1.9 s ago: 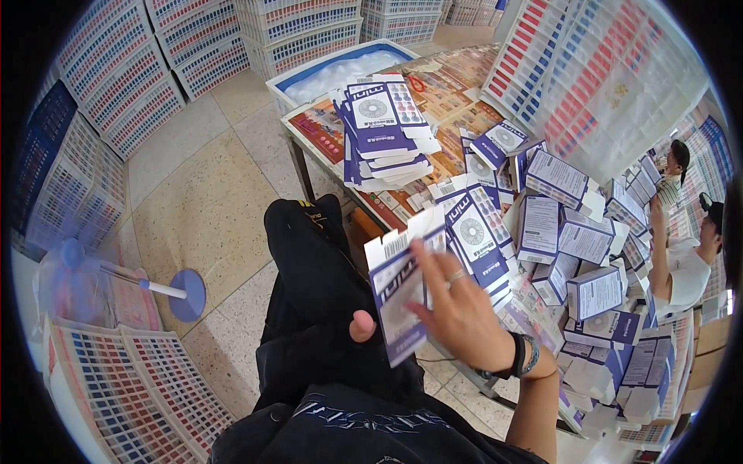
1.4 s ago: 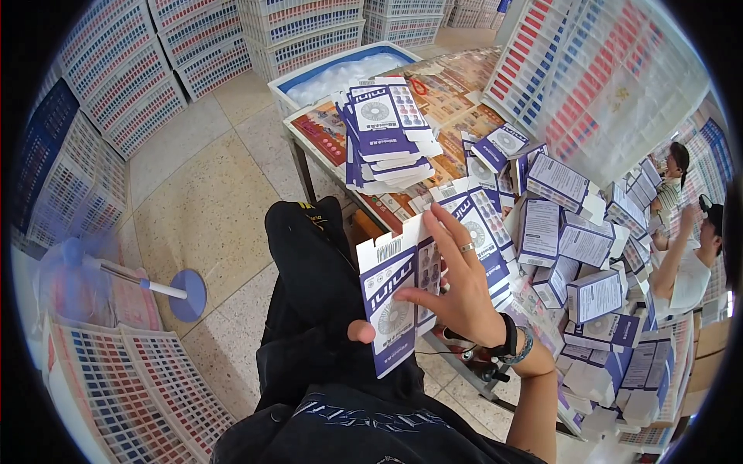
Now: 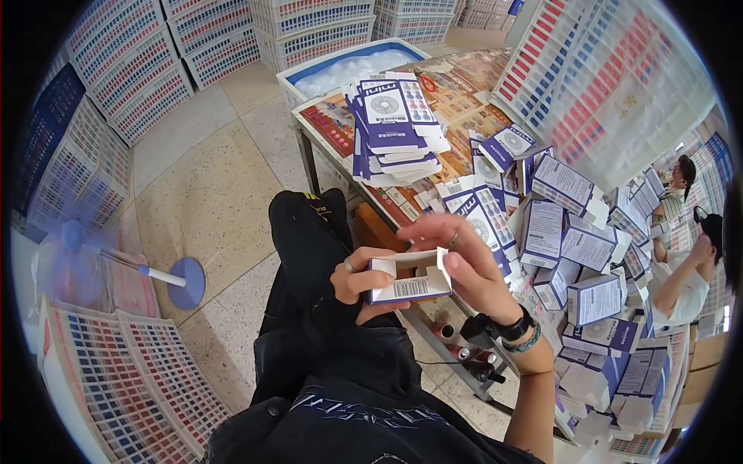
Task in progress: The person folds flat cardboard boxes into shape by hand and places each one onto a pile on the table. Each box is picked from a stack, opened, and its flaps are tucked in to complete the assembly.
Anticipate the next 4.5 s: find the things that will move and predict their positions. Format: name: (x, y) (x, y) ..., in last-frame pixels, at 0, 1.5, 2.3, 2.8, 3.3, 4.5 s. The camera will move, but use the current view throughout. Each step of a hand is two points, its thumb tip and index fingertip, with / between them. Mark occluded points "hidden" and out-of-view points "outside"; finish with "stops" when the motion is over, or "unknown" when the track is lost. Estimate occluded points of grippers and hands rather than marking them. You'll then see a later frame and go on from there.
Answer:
purple and white cardboard box: (409, 277) (410, 286) (577, 246) (639, 198) (636, 193) hidden
purple and white cardboard box: (481, 223) (481, 223) (481, 223) (481, 223) (455, 238) (436, 284)
left hand: (407, 300)/(388, 278) (412, 317)/(380, 278) (397, 301)/(353, 211) (424, 303)/(419, 236) (405, 266)/(416, 251) (412, 304)/(404, 264)
right hand: (458, 253)/(435, 216) (426, 319)/(407, 275) (552, 270)/(578, 247) (595, 181)/(606, 168) (425, 275)/(435, 234) (455, 271)/(467, 213)

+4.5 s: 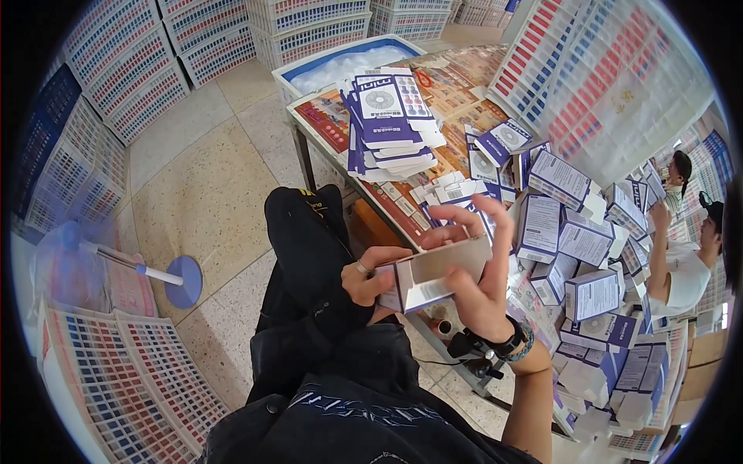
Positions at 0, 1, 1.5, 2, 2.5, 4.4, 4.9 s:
purple and white cardboard box: (433, 276) (394, 270) (416, 251) (624, 183) (570, 164) stops
purple and white cardboard box: (474, 218) (474, 218) (474, 218) (474, 218) (464, 241) (401, 275) (403, 274)
left hand: (410, 300)/(401, 258) (412, 307)/(365, 271) (410, 297)/(360, 228) (422, 298)/(416, 234) (399, 263)/(410, 251) (410, 311)/(368, 274) (416, 301)/(366, 254)
right hand: (453, 266)/(465, 207) (403, 311)/(394, 264) (434, 286)/(434, 244) (613, 187)/(625, 179) (425, 274)/(438, 231) (410, 317)/(404, 274) (416, 306)/(407, 265)

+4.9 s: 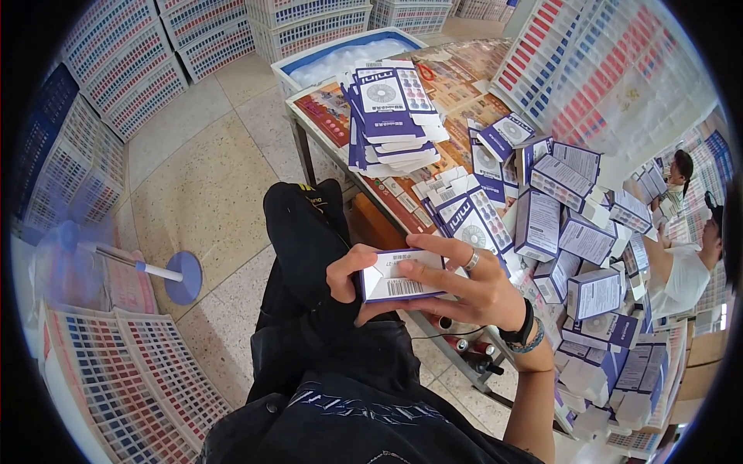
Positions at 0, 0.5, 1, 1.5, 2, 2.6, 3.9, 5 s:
purple and white cardboard box: (403, 275) (657, 192) (625, 196) stops
purple and white cardboard box: (472, 224) (472, 224) (472, 224) (440, 235) (395, 259) (400, 272) (391, 272) (643, 185)
left hand: (417, 299)/(364, 253) (415, 286)/(396, 217) (424, 295)/(414, 227) (410, 275)/(404, 241) (409, 305)/(410, 237) (402, 336)/(403, 239) (407, 310)/(366, 266) (420, 290)/(401, 220)
right hand: (417, 305)/(407, 264) (656, 206)/(673, 214) (636, 203)/(660, 211) (409, 288)/(429, 220) (393, 317)/(406, 236) (424, 282)/(431, 243) (404, 323)/(394, 268) (643, 200)/(652, 197)

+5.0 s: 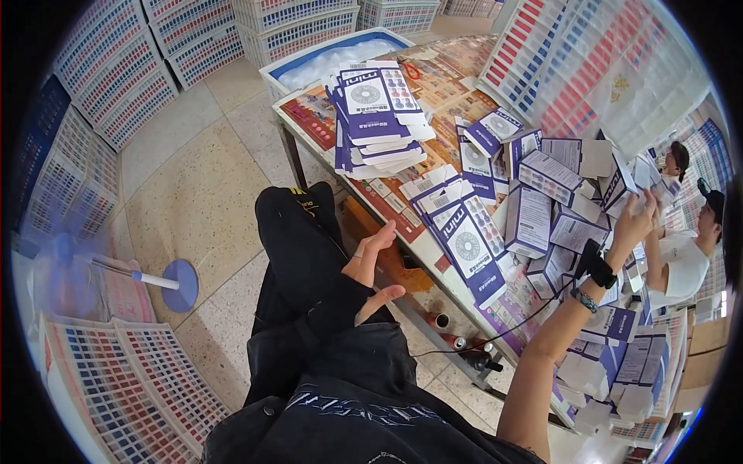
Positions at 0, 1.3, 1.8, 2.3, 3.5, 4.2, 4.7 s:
purple and white cardboard box: (469, 245) (379, 287) (393, 282) (411, 273) (385, 279) (658, 184) (646, 209)
left hand: (410, 292)/(389, 222) (367, 338)/(404, 259) (379, 341)/(395, 277) (393, 307)/(374, 250) (394, 308)/(361, 276) (405, 291)/(381, 221) (397, 275)/(392, 239)
right hand: (637, 192)/(646, 189) (378, 317)/(392, 229) (389, 311)/(414, 244) (427, 268)/(454, 227) (401, 320)/(391, 265) (650, 199)/(656, 196) (408, 275)/(429, 214)

